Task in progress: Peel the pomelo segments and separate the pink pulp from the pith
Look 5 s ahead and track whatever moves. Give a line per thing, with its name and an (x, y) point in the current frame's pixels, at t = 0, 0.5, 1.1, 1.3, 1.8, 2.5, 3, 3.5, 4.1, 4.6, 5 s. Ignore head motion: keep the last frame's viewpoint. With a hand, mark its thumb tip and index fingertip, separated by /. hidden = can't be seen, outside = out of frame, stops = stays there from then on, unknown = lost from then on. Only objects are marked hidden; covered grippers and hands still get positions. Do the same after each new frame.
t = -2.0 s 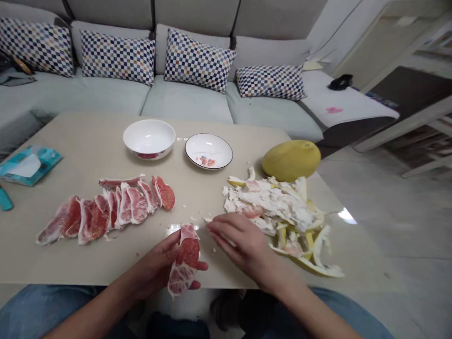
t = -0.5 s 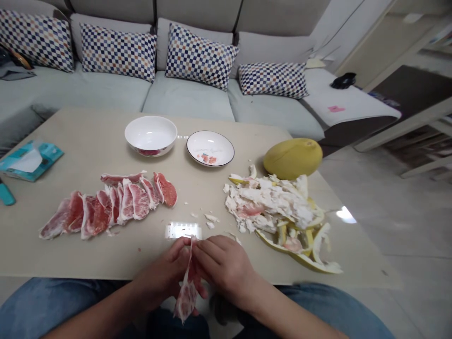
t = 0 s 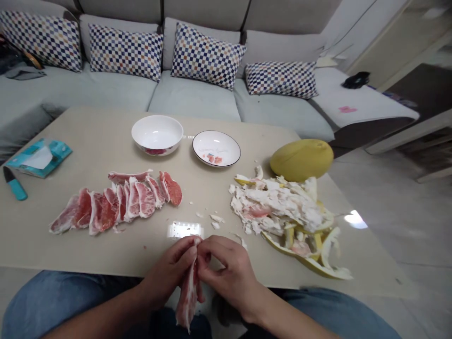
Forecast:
pink pomelo segment: (189, 287) (189, 280) (186, 264) (186, 262) (189, 258) (180, 260) (175, 252) (187, 246) (176, 260) (177, 269) (177, 274)
thin scrap of pomelo membrane: hidden hidden (207, 238) (208, 240) (200, 241) (212, 229) (237, 204) hidden hidden hidden hidden
left hand: (198, 248)/(205, 242) (195, 241)/(205, 236) (193, 244)/(201, 241) (192, 242)/(201, 239) (193, 243)/(195, 239) (187, 236)/(194, 232) (182, 227)/(192, 223) (187, 236)/(189, 218) (190, 230)/(195, 238) unknown
right hand: (204, 253)/(201, 263) (206, 248)/(204, 249) (212, 230)/(215, 237) (213, 230)/(215, 239) (203, 241)/(201, 246) (219, 222)/(218, 223) (240, 207)/(235, 206) (185, 251)/(182, 246) (194, 250)/(195, 268) (197, 247)/(190, 241) (195, 252)/(191, 251)

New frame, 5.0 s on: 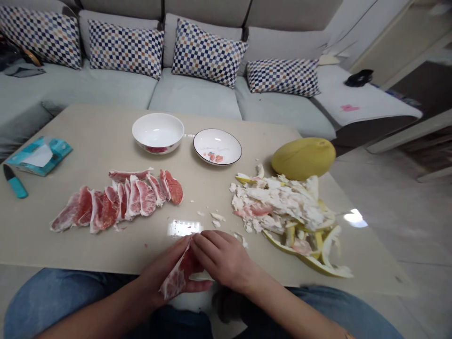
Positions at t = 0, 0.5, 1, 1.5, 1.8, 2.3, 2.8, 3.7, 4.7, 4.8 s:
pink pomelo segment: (179, 272) (180, 275) (182, 270) (187, 269) (193, 254) (192, 260) (192, 259) (188, 250) (191, 253) (190, 254)
left hand: (196, 241)/(201, 246) (194, 238)/(204, 245) (195, 233)/(208, 241) (199, 247)/(204, 239) (204, 257)/(206, 256) (197, 254)/(204, 259) (202, 265)/(196, 251) (198, 254)/(199, 247) (199, 257)/(204, 253) (199, 257)/(203, 255)
right hand: (196, 250)/(192, 249) (202, 243)/(195, 244) (208, 223)/(208, 229) (202, 232)/(200, 229) (201, 235)/(202, 242) (203, 236)/(205, 244) (207, 235)/(206, 245) (204, 240)/(206, 251) (202, 243)/(205, 271) (202, 243)/(206, 271)

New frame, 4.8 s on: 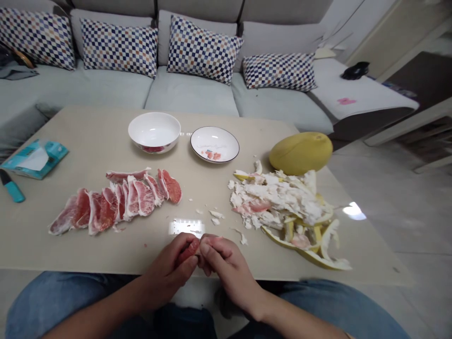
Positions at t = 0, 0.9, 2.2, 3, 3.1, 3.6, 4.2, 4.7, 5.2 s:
pink pomelo segment: (189, 252) (183, 263) (188, 247) (178, 239) (180, 246) (178, 261) (183, 251) (184, 257) (191, 252)
thin strip of pomelo membrane: hidden (200, 251) (205, 250) (176, 313) (188, 294) hidden hidden hidden hidden
left hand: (197, 255)/(202, 253) (194, 250)/(195, 263) (197, 247)/(198, 227) (187, 230)/(190, 230) (190, 232)/(193, 230) (190, 240)/(187, 243) (193, 256)/(193, 252) (193, 266)/(190, 238) (193, 257)/(209, 236)
right hand: (200, 241)/(205, 269) (204, 245)/(203, 276) (206, 243)/(201, 242) (189, 322)/(179, 321) (199, 303)/(188, 303) (247, 204)/(238, 201) (202, 250)/(200, 254) (194, 261)/(189, 252) (209, 255)/(193, 250)

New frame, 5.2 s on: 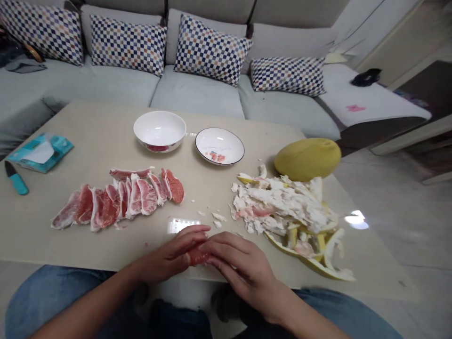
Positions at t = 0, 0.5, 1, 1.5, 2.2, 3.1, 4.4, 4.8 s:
pink pomelo segment: (197, 255) (187, 249) (188, 255) (179, 249) (170, 235) stops
small piece of pink pulp: hidden hidden hidden (211, 228) (201, 246) (221, 149) hidden hidden
left hand: (196, 260)/(213, 239) (203, 271)/(196, 249) (203, 275)/(197, 254) (192, 251)/(194, 240) (204, 252)/(201, 242) (181, 217)/(182, 218) (184, 226)/(182, 222) (195, 227)/(191, 224)
right hand: (212, 259)/(197, 253) (206, 258)/(198, 234) (199, 251)/(202, 245) (211, 226)/(208, 229) (203, 246)/(204, 235) (218, 142)/(219, 139) (189, 222)/(186, 216) (204, 223)/(202, 224)

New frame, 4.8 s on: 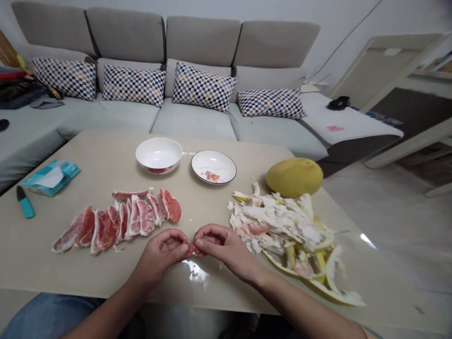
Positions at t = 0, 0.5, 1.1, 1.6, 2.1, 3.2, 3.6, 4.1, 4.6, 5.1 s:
pink pomelo segment: (168, 256) (168, 256) (168, 256) (171, 253) (179, 252) (138, 237) (131, 234) (147, 235) (178, 252) (197, 264)
small piece of pink pulp: (191, 249) (213, 176) stops
left hand: (189, 246)/(187, 244) (216, 161)/(214, 159) (225, 206)/(228, 205) (178, 260)/(178, 236) (185, 261)/(182, 228) (132, 232)/(142, 221) (127, 228)/(137, 215) (144, 230)/(143, 215) (182, 254)/(177, 228) (196, 270)/(204, 260)
right hand: (197, 242)/(196, 243) (217, 169)/(217, 165) (241, 213)/(233, 207) (194, 246)/(188, 239) (187, 240)/(187, 237) (177, 236)/(178, 240) (169, 236)/(169, 240) (224, 167)/(217, 167) (205, 226)/(203, 230) (204, 257)/(199, 252)

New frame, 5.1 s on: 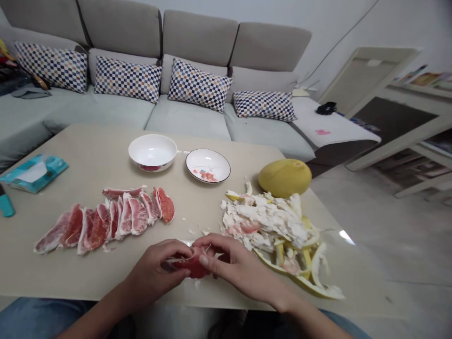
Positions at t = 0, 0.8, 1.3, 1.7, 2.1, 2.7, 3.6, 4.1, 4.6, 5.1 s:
pink pomelo segment: (189, 264) (179, 251) (176, 255) (177, 256) (180, 265) (182, 274) (187, 275) (182, 279) (181, 282) (182, 288)
left hand: (189, 269)/(197, 259) (188, 256)/(189, 241) (188, 272)/(194, 251) (189, 264)/(180, 233) (190, 278)/(189, 251) unknown
right hand: (197, 256)/(192, 251) (195, 256)/(194, 264) (194, 249)/(196, 260) (188, 268)/(191, 268) (198, 257)/(197, 266) (196, 255)/(197, 263) (191, 261)/(191, 273) (190, 270)/(188, 280) (185, 262)/(188, 273) (194, 254)/(189, 260)

